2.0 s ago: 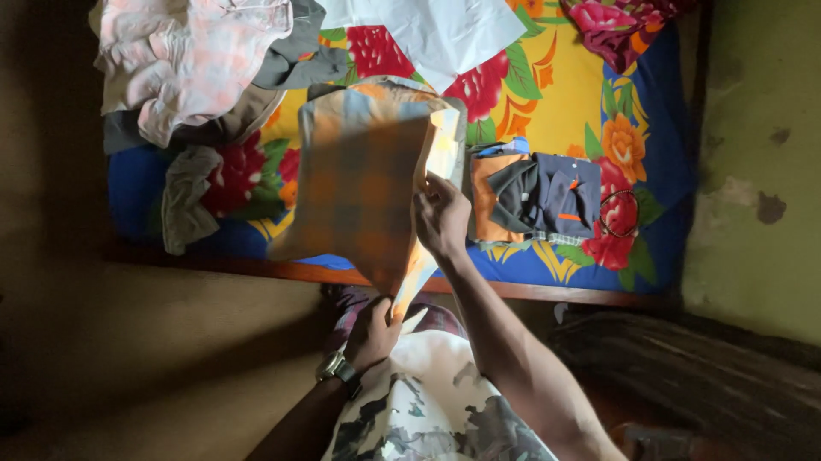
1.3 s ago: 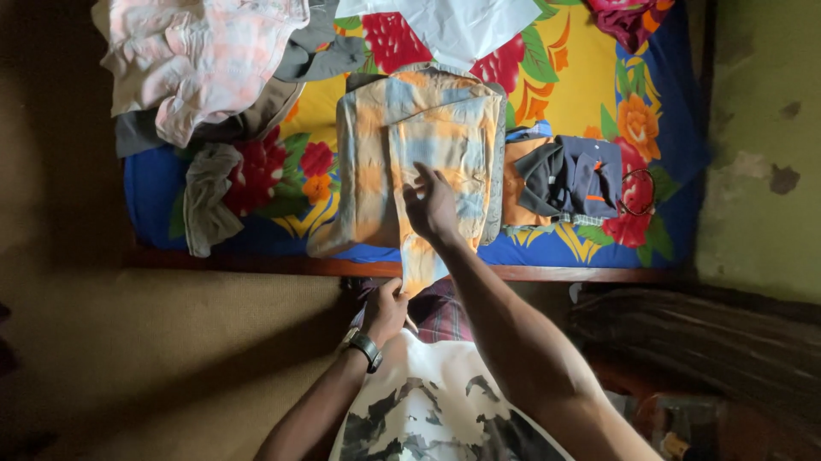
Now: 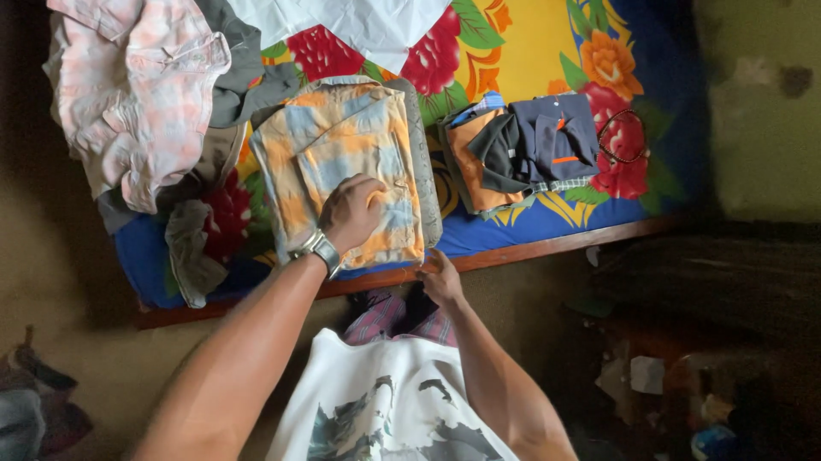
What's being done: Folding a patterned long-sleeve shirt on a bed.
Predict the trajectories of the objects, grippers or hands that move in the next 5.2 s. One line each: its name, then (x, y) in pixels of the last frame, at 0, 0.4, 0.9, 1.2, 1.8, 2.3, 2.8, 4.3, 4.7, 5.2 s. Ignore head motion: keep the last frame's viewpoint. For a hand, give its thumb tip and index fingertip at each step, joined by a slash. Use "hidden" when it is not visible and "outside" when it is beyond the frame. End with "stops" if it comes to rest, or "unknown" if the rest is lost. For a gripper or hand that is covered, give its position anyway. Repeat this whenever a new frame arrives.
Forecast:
left hand: (375, 197)/(380, 190) (405, 199)/(426, 197) (394, 193)/(406, 177) (312, 214)/(296, 201) (328, 231)/(319, 231) (343, 263)/(335, 266) (337, 260)/(333, 260) (328, 252)/(315, 233) (414, 245)/(426, 242) (440, 245)/(440, 243)
right hand: (417, 272)/(430, 247) (416, 273)/(417, 267) (428, 277)/(429, 267) (448, 233)/(444, 225) (443, 261)/(440, 250) (422, 275)/(425, 258) (422, 282)/(420, 274) (422, 285)/(426, 277) (402, 285)/(408, 275) (409, 271)/(417, 259)

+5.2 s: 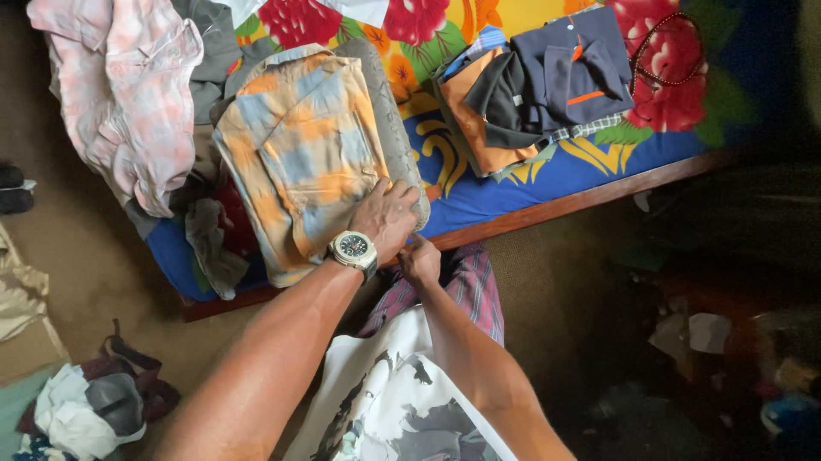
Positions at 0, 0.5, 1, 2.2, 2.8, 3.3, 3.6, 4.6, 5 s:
orange and blue plaid shirt: (310, 156) (300, 157) (287, 158) (291, 161) (286, 172) (303, 185) (305, 187) (308, 174) (316, 180)
left hand: (402, 226)/(404, 222) (401, 217)/(403, 214) (378, 206)/(389, 202) (298, 245)/(293, 242) (289, 216)/(288, 214) (292, 193)/(286, 199) (282, 227)/(280, 229) (318, 302)/(316, 299) (292, 281)/(290, 271)
right hand: (397, 247)/(406, 233) (409, 263)/(404, 260) (414, 251)/(409, 242) (364, 53)/(360, 55) (365, 220)/(362, 207) (420, 306)/(423, 286) (405, 299)/(411, 282) (385, 302)/(386, 293) (370, 308)/(372, 298)

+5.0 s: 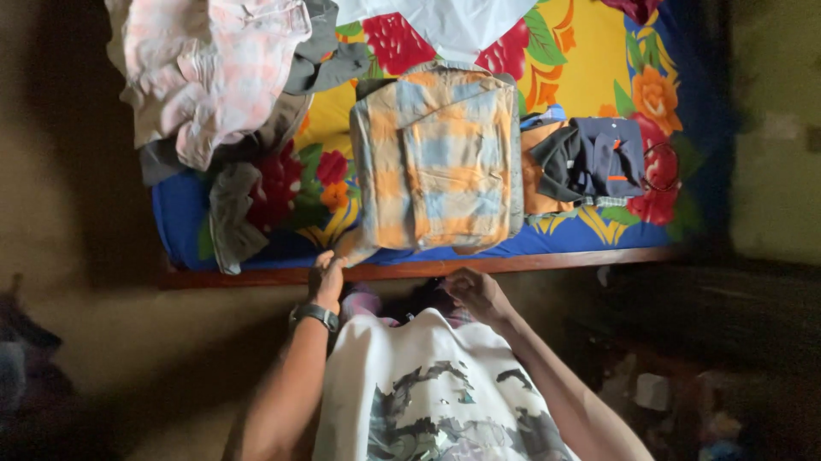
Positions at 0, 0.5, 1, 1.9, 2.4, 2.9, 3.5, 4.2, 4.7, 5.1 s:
orange and blue plaid shirt: (436, 163) (445, 166) (451, 166) (448, 163) (446, 166) (447, 170) (466, 179) (533, 167) (546, 160) (480, 158)
left hand: (342, 258)/(335, 250) (351, 260)/(338, 251) (359, 263)/(363, 266) (369, 270)/(375, 266) (380, 275)/(386, 284) (380, 271)/(393, 273) (342, 257)/(346, 253) (458, 248)/(442, 241) (482, 299)/(483, 249) (397, 265)/(384, 242)
right hand: (453, 290)/(451, 283) (422, 319)/(425, 313) (413, 320)/(417, 310) (407, 281)/(414, 283) (395, 299)/(402, 299) (421, 315)/(408, 306) (440, 308)/(446, 305) (487, 259)/(483, 249) (477, 235)/(485, 219) (458, 206)/(472, 207)

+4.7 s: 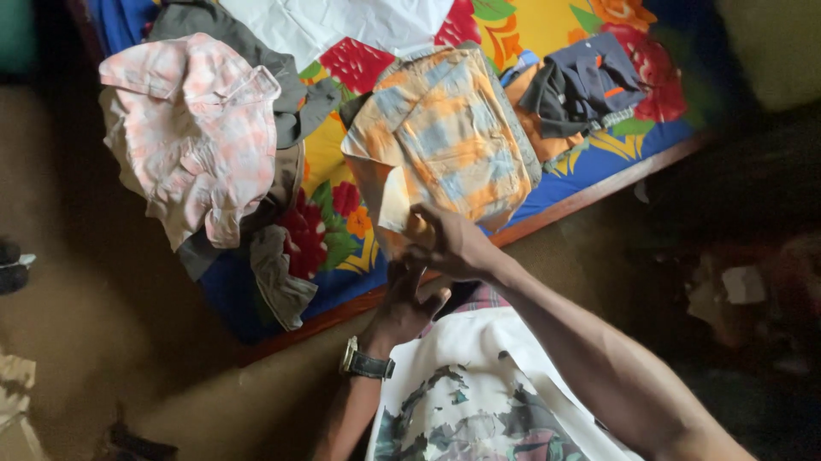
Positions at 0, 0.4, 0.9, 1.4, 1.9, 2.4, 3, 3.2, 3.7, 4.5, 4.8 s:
orange and blue plaid shirt: (436, 147) (383, 169) (358, 178) (352, 180) (356, 180) (372, 177) (373, 166) (373, 166) (390, 166) (416, 155) (415, 157)
left hand: (448, 294)/(427, 248) (374, 285)/(354, 269) (370, 286)/(369, 294) (400, 287)/(395, 299) (407, 287)/(400, 295) (429, 289)/(421, 289) (364, 288)/(361, 285) (358, 283)/(355, 280) (350, 256)/(353, 257) (383, 227)/(378, 226) (370, 224)/(368, 223)
right hand: (405, 243)/(411, 222) (380, 221)/(395, 216) (313, 232)/(317, 228) (357, 197)/(351, 200) (410, 169)/(403, 174) (457, 149)/(451, 151) (466, 141)/(460, 145) (470, 144)/(465, 147) (494, 230)/(492, 230) (408, 270)/(422, 277) (411, 273)/(418, 280)

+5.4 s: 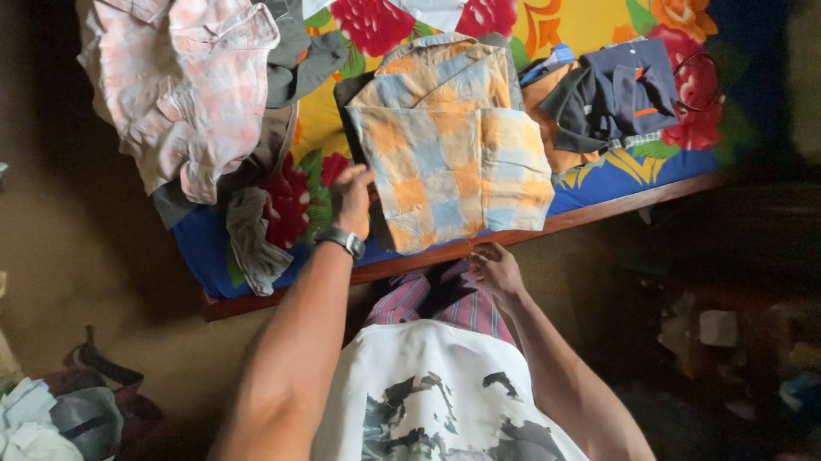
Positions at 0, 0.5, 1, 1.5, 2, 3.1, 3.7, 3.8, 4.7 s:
orange and blue plaid shirt: (445, 145) (427, 144) (419, 142) (429, 143) (429, 133) (436, 156) (426, 157) (422, 155) (419, 167)
left hand: (371, 171)/(370, 166) (336, 113)/(332, 108) (328, 114)/(319, 108) (349, 268)/(348, 264) (405, 250)/(401, 245) (436, 253)/(432, 246) (479, 224)/(468, 206) (485, 211)/(468, 190) (421, 185)/(414, 193)
right hand: (474, 257)/(474, 249) (497, 317)/(497, 308) (500, 288)/(497, 284) (490, 279)/(486, 274) (496, 300)/(489, 290) (525, 213)/(541, 204) (504, 223)/(508, 201) (492, 226)/(504, 200) (495, 257)/(499, 220)

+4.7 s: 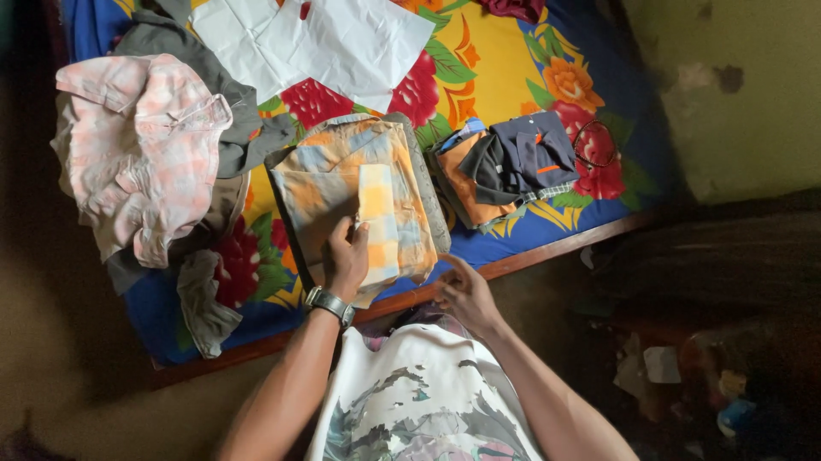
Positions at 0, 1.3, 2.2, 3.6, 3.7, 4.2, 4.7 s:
orange and blue plaid shirt: (357, 205) (357, 203) (356, 198) (343, 189) (344, 187) (341, 193) (340, 201)
left hand: (365, 224)/(360, 233) (334, 236)/(320, 234) (372, 194)/(386, 192) (372, 224)/(367, 185) (371, 222)/(360, 180) (372, 223)/(358, 181) (296, 315)/(282, 307)
right hand: (436, 286)/(439, 254) (452, 300)/(458, 277) (405, 274)/(406, 269) (394, 273)/(396, 273) (395, 278)/(398, 276) (399, 273)/(399, 272) (430, 288)/(427, 272)

